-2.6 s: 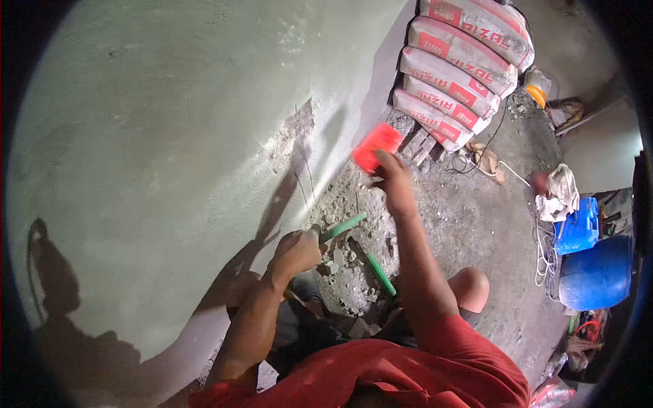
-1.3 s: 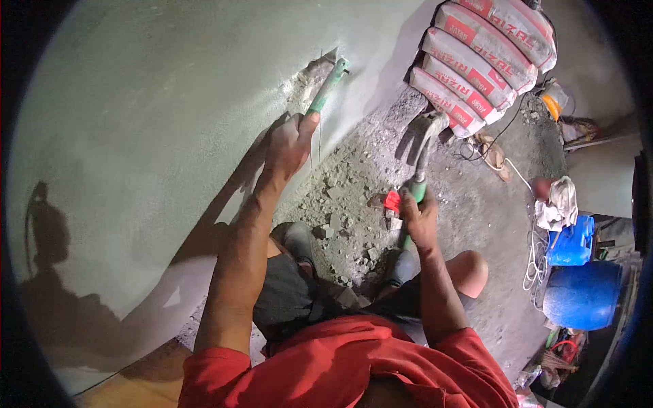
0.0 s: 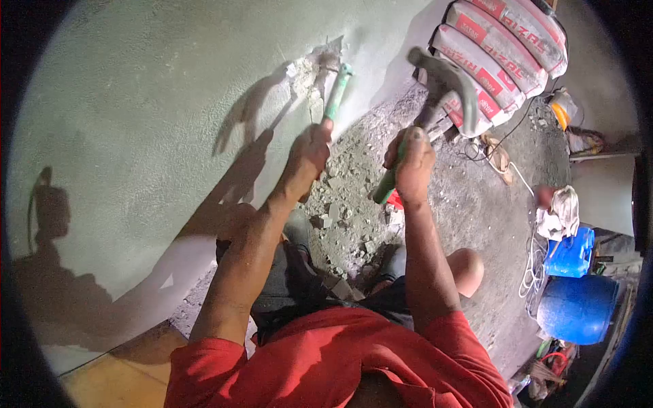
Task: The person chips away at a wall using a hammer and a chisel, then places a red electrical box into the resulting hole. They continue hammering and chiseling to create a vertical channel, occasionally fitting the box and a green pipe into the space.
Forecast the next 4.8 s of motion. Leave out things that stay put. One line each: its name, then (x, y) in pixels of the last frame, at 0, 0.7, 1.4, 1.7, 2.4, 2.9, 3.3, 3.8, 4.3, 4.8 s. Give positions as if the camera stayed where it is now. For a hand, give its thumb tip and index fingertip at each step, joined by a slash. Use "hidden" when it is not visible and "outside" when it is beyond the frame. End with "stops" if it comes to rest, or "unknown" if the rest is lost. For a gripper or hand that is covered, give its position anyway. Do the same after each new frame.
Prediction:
claw hammer with green handle: (418, 128) (445, 146) (410, 104) (383, 103) (430, 136) (369, 106) (373, 105) (424, 114) (409, 110) (373, 111)
chisel with green pipe handle: (335, 98) (329, 73) (326, 73) (322, 78) (324, 79) (323, 79) (325, 74) (334, 83) (328, 79) (323, 88)
left hand: (328, 116)/(326, 138) (325, 93)/(318, 105) (325, 91)/(320, 105) (329, 87)/(322, 103) (324, 97)/(316, 109) (325, 93)/(321, 112) (326, 91)/(322, 108) (329, 103)/(323, 117) (326, 98)/(318, 113) (327, 103)/(318, 117)
right hand: (417, 126)/(396, 143) (439, 138)/(405, 143) (403, 95)/(389, 117) (378, 95)/(372, 120) (435, 132)/(406, 153) (358, 104)/(359, 114) (362, 93)/(363, 118) (422, 108)/(404, 134) (389, 101)/(381, 115) (369, 105)/(365, 130)

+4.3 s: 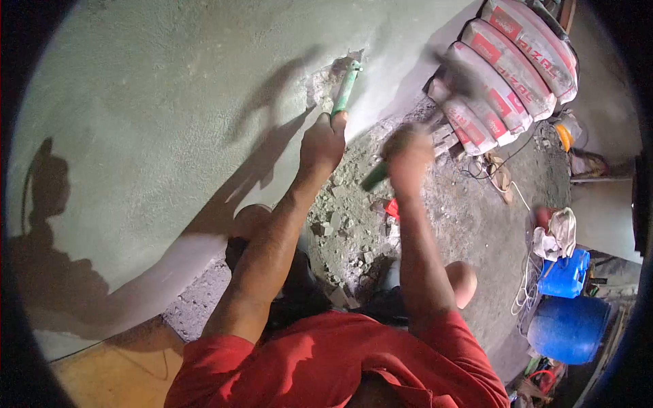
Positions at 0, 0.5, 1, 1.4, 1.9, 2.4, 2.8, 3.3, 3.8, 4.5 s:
claw hammer with green handle: (423, 131) (387, 128) (438, 159) (380, 129) (414, 142) (409, 164) (363, 190) (347, 187) (364, 128) (439, 164)
chisel with green pipe handle: (345, 92) (340, 100) (348, 103) (344, 102) (336, 99) (331, 104) (326, 106) (324, 107) (329, 157) (350, 90)
left hand: (342, 111)/(332, 125) (342, 116)/(332, 128) (342, 121)/(330, 131) (343, 116)/(329, 127) (332, 117)/(324, 130) (332, 120)/(331, 135) (332, 135)/(334, 129) (326, 120)/(335, 139) (333, 125)/(331, 135) (349, 105)/(330, 115)
right hand: (406, 121)/(395, 133) (384, 122)/(378, 146) (443, 155)/(415, 167) (377, 124)/(366, 144) (410, 143)/(391, 161) (379, 157)/(387, 166) (346, 183)/(364, 161) (342, 178)/(365, 157) (356, 136)/(381, 137) (432, 171)/(421, 186)

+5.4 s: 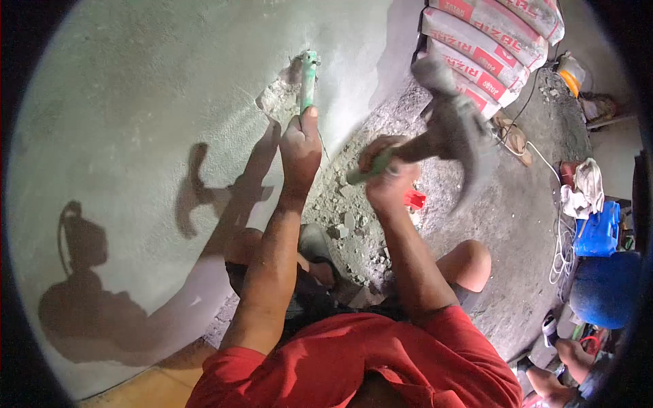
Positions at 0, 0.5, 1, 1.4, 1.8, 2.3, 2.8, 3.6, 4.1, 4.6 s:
claw hammer with green handle: (413, 151) (354, 118) (359, 115) (416, 147) (418, 148) (351, 134) (373, 112) (379, 117) (417, 149) (426, 146)
chisel with green pipe handle: (307, 90) (311, 90) (304, 92) (330, 130) (308, 95) (294, 83) (298, 85) (311, 104) (308, 95) (305, 90)
left hand: (312, 107)/(311, 120) (314, 102)/(316, 120) (312, 106)/(314, 133) (333, 152)/(327, 162) (314, 112)/(303, 121) (302, 111)/(308, 117) (304, 101)/(306, 115) (314, 120)/(315, 138) (315, 114)/(308, 123) (309, 107)/(302, 119)
right hand: (372, 139)/(363, 146) (353, 115)/(356, 131) (354, 115)/(354, 134) (414, 144)/(404, 167) (419, 151)/(404, 171) (340, 142)/(360, 139) (354, 118)/(369, 121) (369, 117)/(380, 127) (409, 153)/(404, 168) (422, 155)/(407, 166)

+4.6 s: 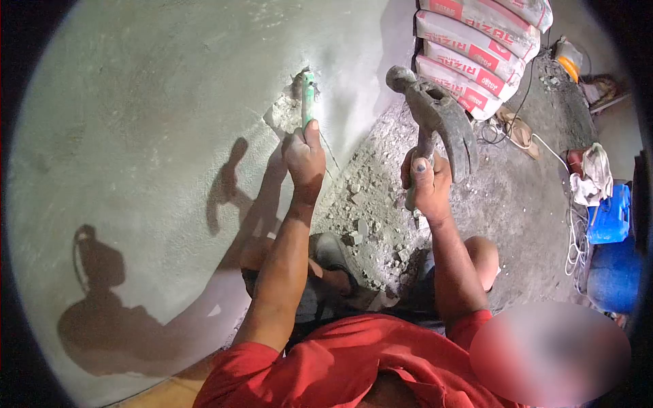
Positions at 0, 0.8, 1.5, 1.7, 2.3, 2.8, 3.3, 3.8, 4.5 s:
claw hammer with green handle: (424, 148) (366, 122) (395, 144) (424, 152) (435, 139) (356, 115) (379, 113) (400, 156) (412, 182)
chisel with green pipe handle: (308, 104) (313, 102) (327, 166) (320, 144) (313, 108) (312, 109) (315, 105) (330, 161) (325, 153)
left hand: (313, 120)/(308, 132) (322, 114)/(322, 128) (328, 175)/(327, 192) (322, 160)/(329, 177) (325, 118)/(314, 132) (326, 117)/(320, 134) (326, 113)/(330, 141) (335, 171)/(334, 192) (331, 164)/(325, 175)
right hand: (420, 156)/(409, 169) (356, 125)/(372, 128) (386, 141)/(389, 150) (419, 148)/(416, 168) (441, 135)/(422, 158) (356, 118)/(359, 127) (375, 113)/(368, 124) (400, 150)/(391, 167) (416, 176)/(403, 196)

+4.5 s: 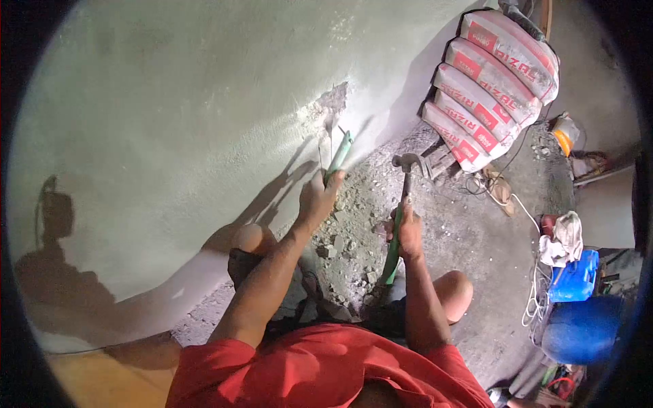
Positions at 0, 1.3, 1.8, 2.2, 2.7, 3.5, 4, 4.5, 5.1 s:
claw hammer with green handle: (403, 204) (366, 146) (384, 139) (371, 137) (427, 183) (397, 139) (398, 152) (444, 170) (386, 229)
chisel with green pipe handle: (338, 159) (328, 127) (336, 113) (343, 130) (341, 146) (342, 112) (340, 139) (340, 114) (347, 183)
left hand: (341, 169)/(330, 179) (340, 138)/(332, 137) (340, 124)/(335, 136) (350, 134)/(337, 146) (342, 161)/(338, 166) (346, 122)/(335, 136) (347, 153)/(336, 164) (345, 127)/(337, 139) (351, 192)/(342, 208)
right hand: (409, 199)/(392, 215) (357, 167)/(375, 160) (376, 145)/(380, 149) (368, 146)/(376, 149) (413, 184)/(416, 187) (382, 135)/(383, 148) (381, 150)/(382, 160) (419, 165)/(414, 169) (383, 213)/(376, 228)

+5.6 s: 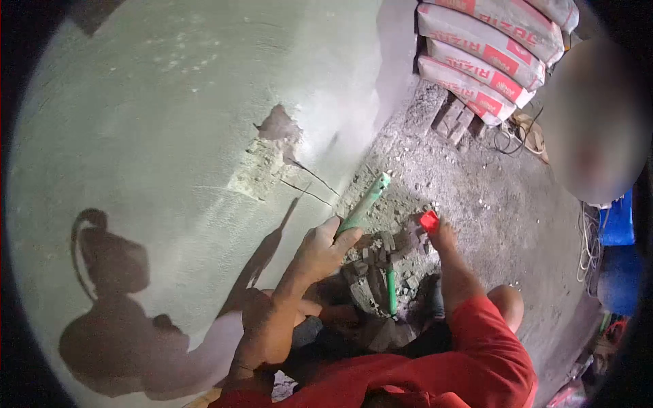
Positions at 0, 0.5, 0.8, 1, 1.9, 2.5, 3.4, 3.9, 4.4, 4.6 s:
red plastic electrical box: (430, 220) (357, 172) (237, 200) (244, 197) (233, 183) (234, 181) (233, 177) (251, 174) (464, 223) (464, 223)
chisel with green pipe handle: (362, 207) (282, 292) (264, 312) (261, 313) (248, 308) (247, 309) (245, 308) (250, 308) (288, 227) (285, 196)
left hand: (358, 230)/(341, 231) (284, 316)/(277, 315) (273, 335)/(269, 335) (268, 335)/(269, 335) (253, 333)/(259, 334) (253, 334)/(258, 336) (252, 333)/(258, 332) (256, 333)/(262, 330) (292, 258)/(290, 253) (294, 224)/(281, 217)
right hand: (426, 228)/(438, 217) (366, 175)/(359, 166) (258, 167)/(265, 176) (265, 165)/(276, 178) (258, 149)/(256, 165) (258, 148)/(256, 167) (257, 143)/(257, 164) (283, 149)/(286, 166) (413, 233)/(421, 241) (397, 255)/(408, 258)

